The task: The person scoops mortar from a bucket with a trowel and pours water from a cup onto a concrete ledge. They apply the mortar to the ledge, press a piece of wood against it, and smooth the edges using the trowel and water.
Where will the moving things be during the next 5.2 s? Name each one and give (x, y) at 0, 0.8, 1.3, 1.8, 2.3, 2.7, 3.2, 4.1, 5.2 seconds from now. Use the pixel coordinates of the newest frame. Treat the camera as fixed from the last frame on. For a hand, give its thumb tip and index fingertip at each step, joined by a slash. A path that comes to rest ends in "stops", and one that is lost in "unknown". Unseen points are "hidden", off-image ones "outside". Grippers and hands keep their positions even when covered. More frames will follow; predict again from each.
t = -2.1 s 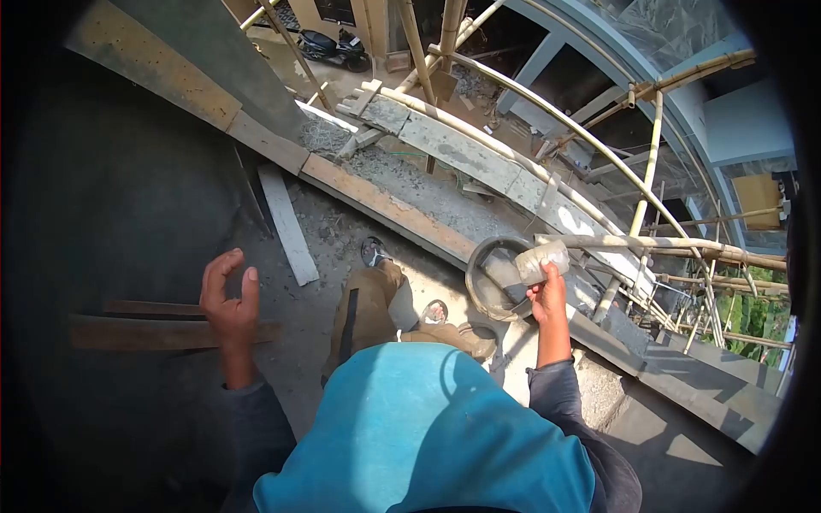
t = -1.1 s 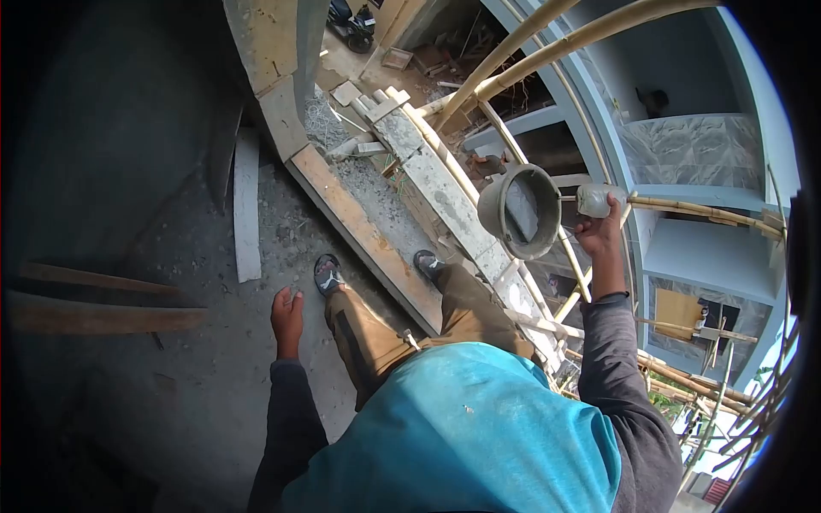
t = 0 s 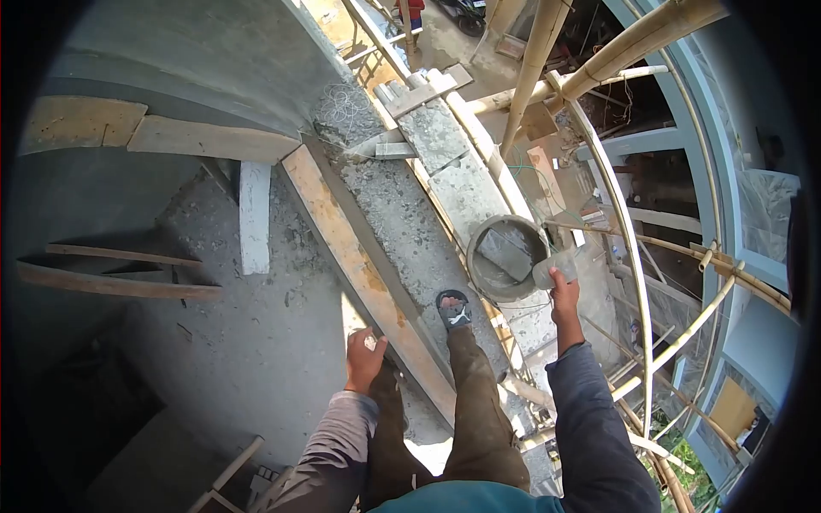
translucent plastic cup: (554, 269) (502, 249) (501, 250) (501, 251) (500, 252) (500, 252) (500, 252) hidden hidden
steel trowel with wooden handle: hidden hidden hidden hidden hidden hidden (345, 421) (342, 437) (436, 377)
left hand: (383, 337)/(368, 326) (397, 327)/(370, 294) (394, 324)/(371, 294) (396, 323)/(382, 287) (403, 325)/(380, 288) (401, 331)/(376, 292) (398, 326)/(382, 307) (348, 439)/(349, 439) (419, 377)/(394, 351)
right hand: (552, 267)/(557, 261) (490, 270)/(513, 248) (416, 385)/(423, 378) (407, 429)/(410, 419) (407, 434)/(410, 424) (422, 439)/(426, 432) (456, 347)/(460, 354) (380, 414)/(384, 411) (445, 386)/(452, 381)

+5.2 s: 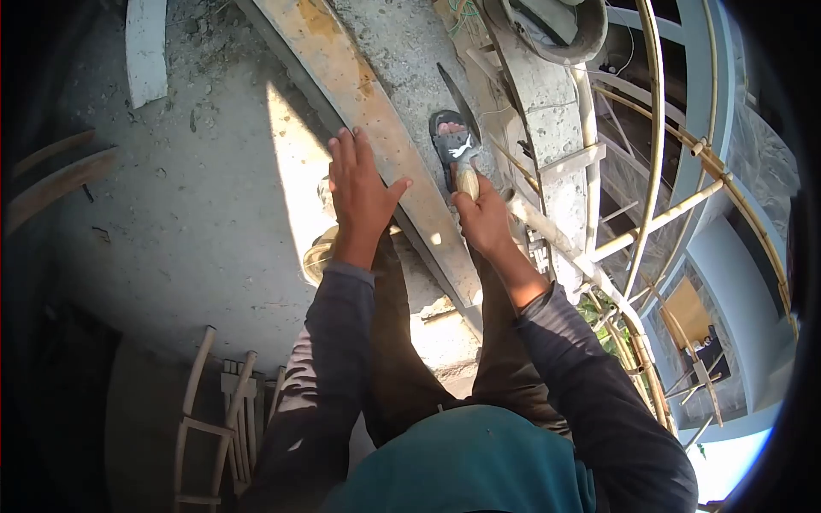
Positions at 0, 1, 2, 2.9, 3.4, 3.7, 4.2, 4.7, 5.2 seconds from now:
steel trowel with wooden handle: (467, 151) (456, 174) (463, 182) (472, 203) (472, 204) (475, 208) (472, 208) stops
left hand: (407, 177)/(358, 128) (396, 147)/(361, 87) unknown
right hand: (455, 191)/(462, 185) (420, 218)/(432, 209) (425, 222)/(437, 217) (436, 240)/(446, 236) (436, 244)/(446, 239) (439, 244)/(448, 241) (438, 247)/(448, 243) stops

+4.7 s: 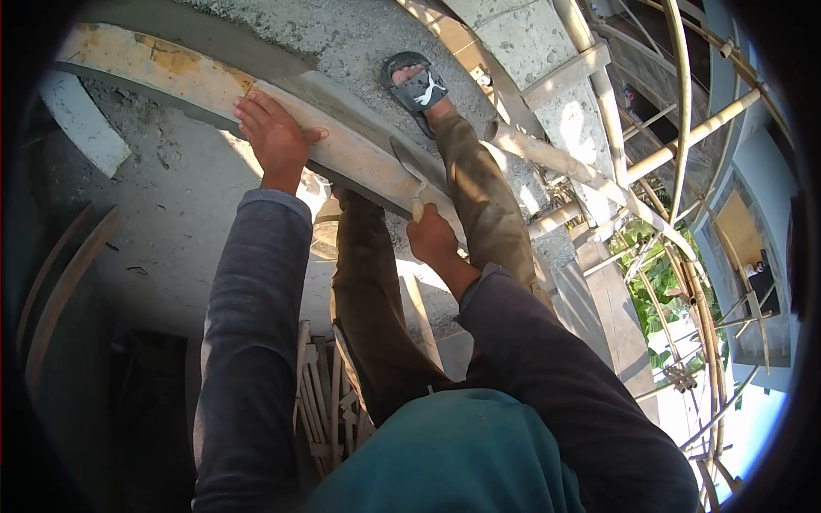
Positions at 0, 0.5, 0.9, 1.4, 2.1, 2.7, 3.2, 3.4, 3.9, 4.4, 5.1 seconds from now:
steel trowel with wooden handle: (419, 183) (413, 187) (410, 183) (421, 194) (427, 206) (424, 200) (427, 202) (408, 190) (420, 200) (377, 170) (486, 99)
right hand: (408, 219)/(424, 212) (400, 226)/(417, 215) (397, 224)/(414, 211) (403, 233)/(423, 217) (413, 257)/(435, 235) (417, 248)/(435, 227) (418, 250)/(436, 224) (406, 237)/(423, 214) (410, 247)/(429, 223) (373, 223)/(393, 194) (473, 145)/(486, 127)

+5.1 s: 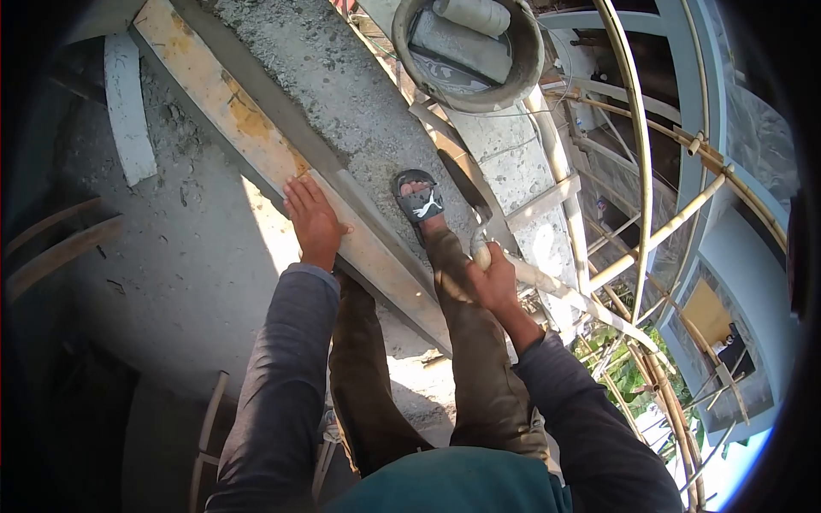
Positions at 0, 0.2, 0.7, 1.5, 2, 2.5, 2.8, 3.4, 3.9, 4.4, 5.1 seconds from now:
translucent plastic cup: (472, 13) (472, 13) (472, 13) (472, 13) (463, 14) (463, 10) (477, 1) (401, 165) (366, 202) (393, 171) (424, 215)
steel trowel with wooden handle: (480, 223) (496, 175) (499, 145) (487, 72) (494, 88) stops
left hand: (351, 224)/(302, 175) (351, 224)/(302, 175) (349, 223)/(302, 173) (351, 325)/(304, 306) (377, 362)/(350, 353) (374, 341)/(347, 330) (330, 216)/(283, 191) (319, 192)/(267, 148) unknown
right hand: (468, 260)/(478, 246) (489, 214)/(494, 209) (499, 170)/(513, 158) (500, 100)/(490, 79) (464, 27)/outside (457, 17)/outside (471, 4)/outside (403, 171)/(401, 143) (398, 209)/(384, 193) (405, 178)/(398, 158) (436, 221)/(426, 197)

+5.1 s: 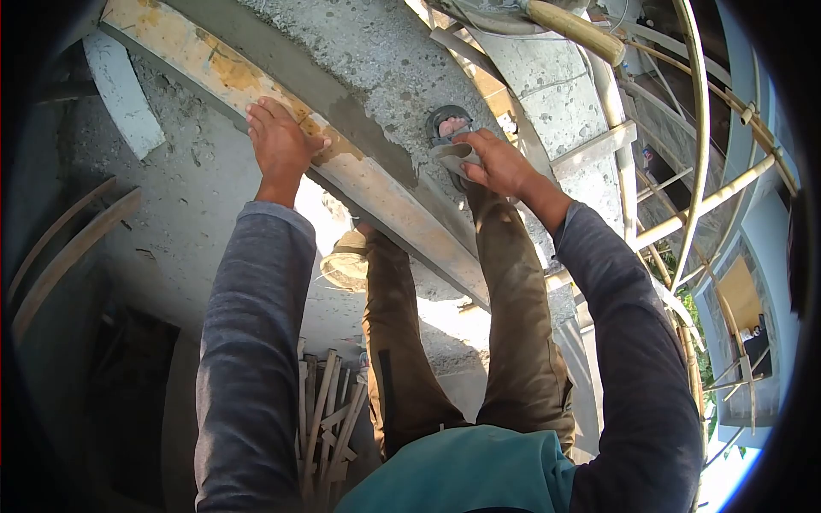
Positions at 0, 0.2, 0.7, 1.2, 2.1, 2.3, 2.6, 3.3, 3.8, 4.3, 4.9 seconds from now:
translucent plastic cup: (454, 158) (437, 145) (456, 204) (406, 88) (349, 48) (342, 93) (424, 123) outside outside (508, 169) (502, 438)
right hand: (467, 166)/(455, 138) (449, 161)/(433, 138) (470, 210)/(449, 185) (409, 101)/(405, 64) (357, 57)/(355, 18) (362, 98)/(342, 66) (426, 145)/(430, 95) outside outside (534, 183)/(586, 125) (510, 441)/(551, 434)

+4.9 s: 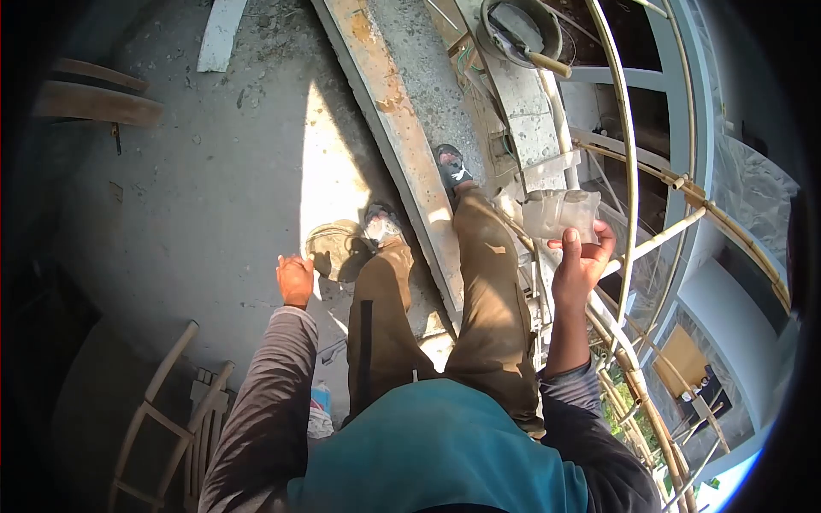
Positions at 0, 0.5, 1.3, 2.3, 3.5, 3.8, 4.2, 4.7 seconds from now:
translucent plastic cup: (561, 215) (512, 233) (485, 202) (469, 205) (514, 186) (504, 183) (489, 186) (490, 196)
steel trowel with wooden handle: (527, 55) (527, 55) hidden (332, 272) (346, 263) (346, 263) (346, 263) hidden
grey ridged rectangular float block: (517, 26) (517, 26) (517, 26) (517, 26) (526, 28) outside (341, 40) (361, 72)
left hand: (311, 257)/(305, 261) (343, 204)/(334, 210) (570, 72)/(570, 59) (323, 272)/(313, 290) (545, 44)/(555, 19) outside (361, 42)/(343, 47) (400, 89)/(346, 105)
right hand: (566, 227)/(590, 218) (519, 240)/(540, 230) (493, 205)/(496, 205) (476, 205)/(479, 205) (524, 188)/(517, 192) (514, 184)/(508, 188) (500, 187)/(495, 188) (498, 198)/(505, 194)

